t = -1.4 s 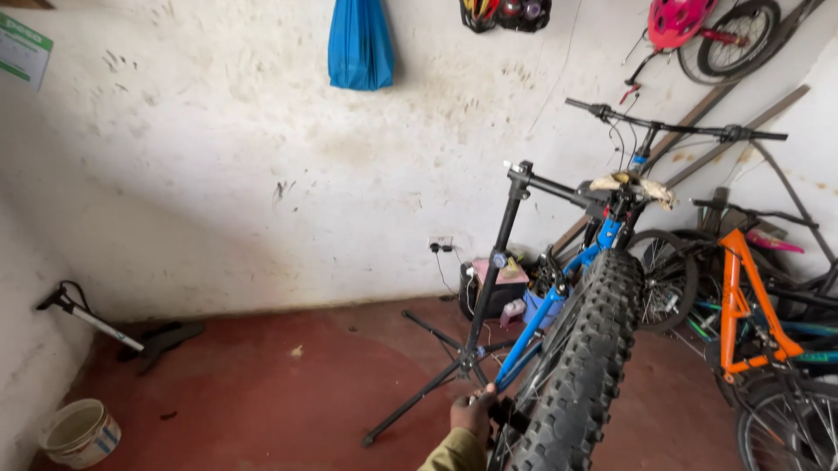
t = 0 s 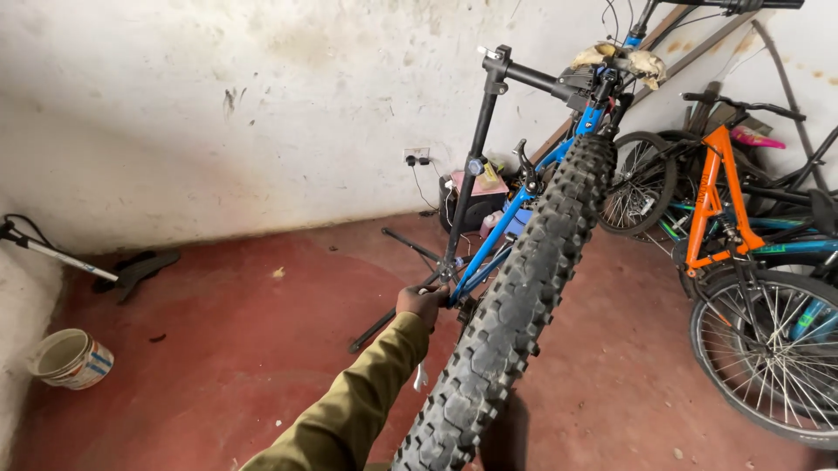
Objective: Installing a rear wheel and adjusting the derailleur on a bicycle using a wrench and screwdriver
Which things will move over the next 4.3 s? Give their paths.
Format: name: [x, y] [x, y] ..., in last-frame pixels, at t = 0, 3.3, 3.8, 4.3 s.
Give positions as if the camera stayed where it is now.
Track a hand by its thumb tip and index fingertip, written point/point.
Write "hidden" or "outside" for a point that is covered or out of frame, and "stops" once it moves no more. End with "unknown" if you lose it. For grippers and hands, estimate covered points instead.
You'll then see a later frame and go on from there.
left hand: [454, 288]/[447, 290] [453, 295]/[448, 302] [457, 290]/[458, 303] [472, 292]/[465, 304]

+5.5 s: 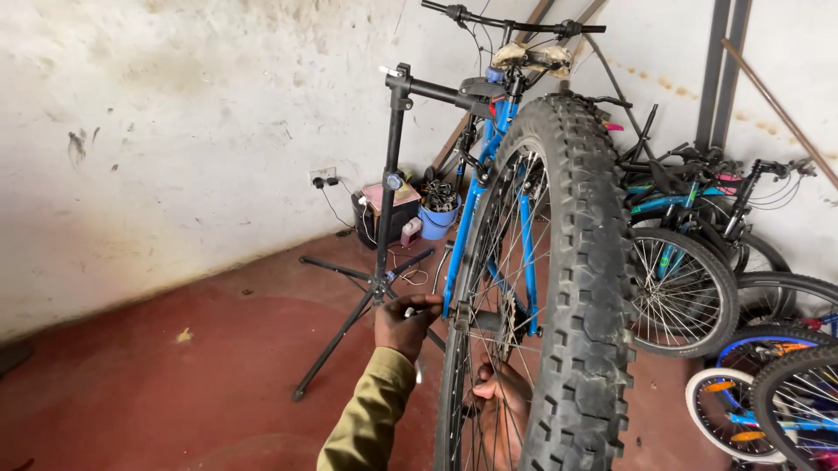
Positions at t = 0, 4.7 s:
left hand: [439, 302]/[437, 297] [446, 338]/[440, 346]
right hand: [476, 389]/[481, 370] outside/[506, 469]

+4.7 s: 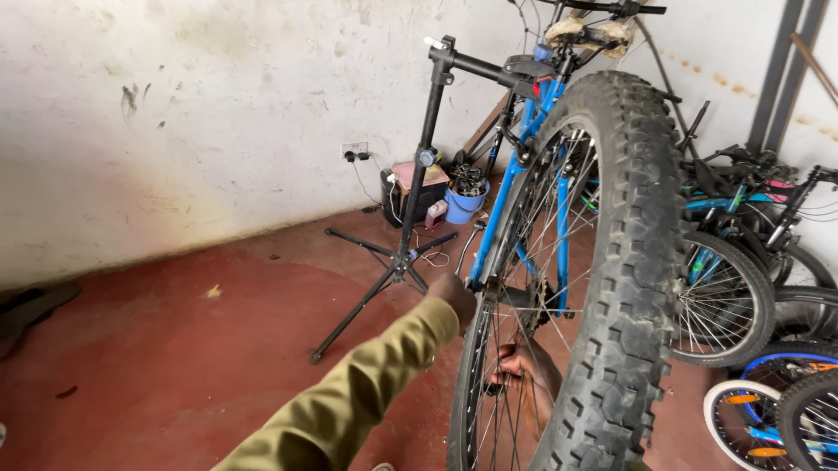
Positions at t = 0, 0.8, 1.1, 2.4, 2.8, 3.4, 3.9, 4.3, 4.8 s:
silver combination wrench: hidden [466, 304] [465, 305] hidden hidden [566, 316] [596, 296] [562, 338] [559, 412]
black rear derailleur: [494, 387] [494, 387] [494, 387] [494, 387] [494, 387] [494, 387] [494, 387] [502, 389] [562, 448]
rear wheel with knobby tire and cassette: [563, 294] [556, 307] [548, 307] hidden hidden [502, 301] stops
right hand: [513, 442]/[516, 440] [507, 361]/[511, 355] [507, 408]/[513, 395] unknown

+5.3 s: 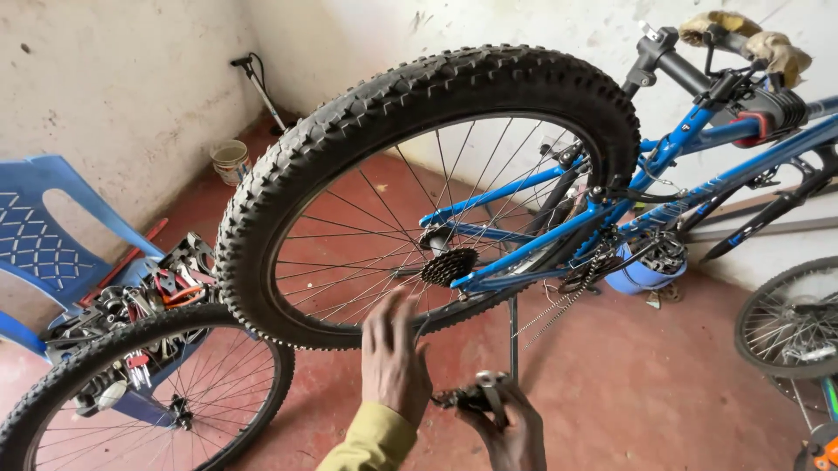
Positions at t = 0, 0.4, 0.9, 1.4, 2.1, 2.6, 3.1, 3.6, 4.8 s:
silver combination wrench: [494, 399] [458, 330] [455, 388] [459, 426] [375, 423] [348, 402] [378, 366] [464, 351] [523, 249]
black rear derailleur: [469, 399] [421, 330] [412, 391] [411, 451] [331, 434] [348, 454] [364, 433] [335, 342] [418, 302]
left hand: [422, 345]/[414, 300] [384, 298]/[377, 283] [393, 345]/[405, 354] [404, 399]/[402, 437] unknown
right hand: [460, 409]/[472, 389] [413, 342]/[418, 327] [409, 392]/[416, 385] [432, 438]/[418, 435] [341, 439]/[350, 398] [350, 413]/[370, 394] [363, 381]/[377, 390] [437, 353]/[428, 339] [505, 236]/[481, 249]

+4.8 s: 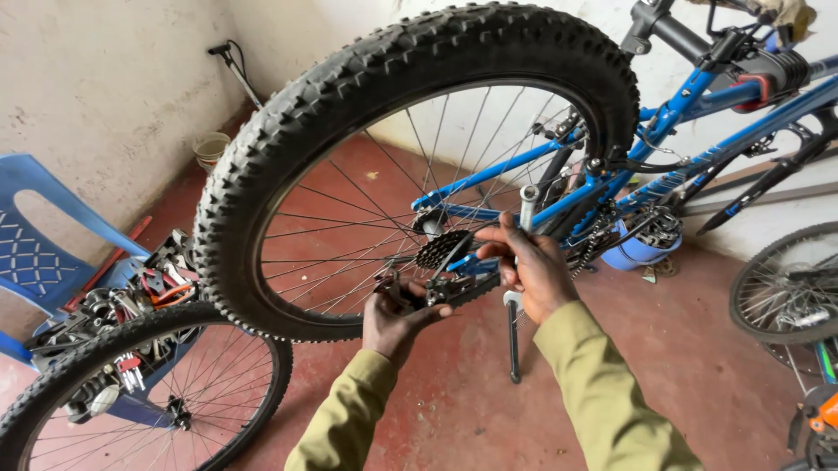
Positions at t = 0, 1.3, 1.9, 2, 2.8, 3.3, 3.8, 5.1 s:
silver combination wrench: [524, 229] [476, 306] [480, 300] [480, 300] [479, 285] [482, 286] [520, 297] [493, 260]
black rear derailleur: [416, 290] [413, 305] [412, 295] [412, 296] [421, 304] [429, 293] [430, 285] [447, 281]
left hand: [456, 313]/[424, 297] [429, 317]/[415, 294] [431, 312]/[410, 288] [433, 312]/[411, 289] [422, 293]/[395, 285] [440, 299]/[436, 282] [439, 291]/[428, 287] [441, 292]/[439, 289]
right hand: [505, 216]/[480, 231] [442, 288]/[444, 284] [450, 276]/[444, 281] [451, 277]/[445, 281] [436, 272]/[443, 290] [441, 281]/[450, 291] [486, 288]/[494, 271] [471, 266]/[479, 271]

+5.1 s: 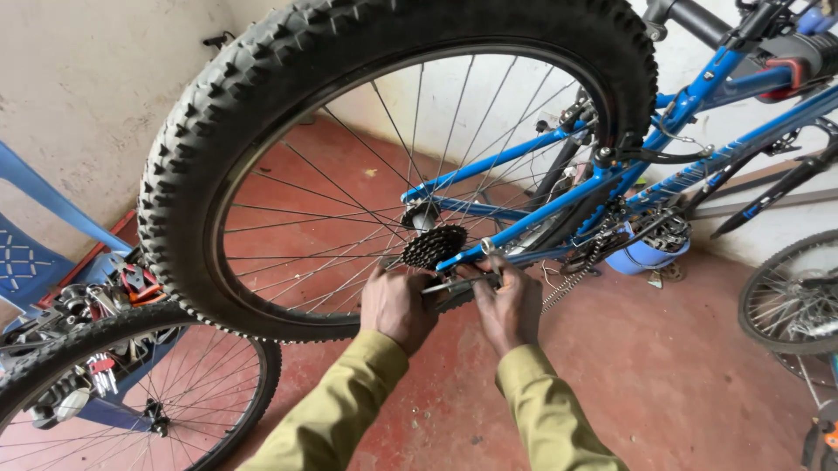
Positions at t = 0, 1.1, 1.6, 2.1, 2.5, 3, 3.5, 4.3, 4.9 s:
silver combination wrench: [495, 262] [492, 268] [497, 277] [467, 290] [482, 285] [484, 296] [477, 283] [486, 285] [486, 278]
black rear derailleur: [443, 284] [428, 283] [434, 285] [417, 289] [417, 290] [419, 293] [415, 296] [422, 290] [418, 285]
left hand: [436, 296]/[434, 293] [448, 286]/[419, 275] [440, 280]/[435, 272] [434, 282]/[436, 276] [436, 283]/[436, 278] [437, 287]/[437, 278] [437, 283]/[436, 269] stops
right hand: [470, 268]/[479, 274] [461, 268]/[473, 272] [466, 280]/[477, 269] [452, 275]/[454, 286] [469, 280]/[469, 297] [472, 315]/[461, 291] [448, 286]/[464, 286] [470, 274]/[465, 300] [468, 272]/[463, 293]

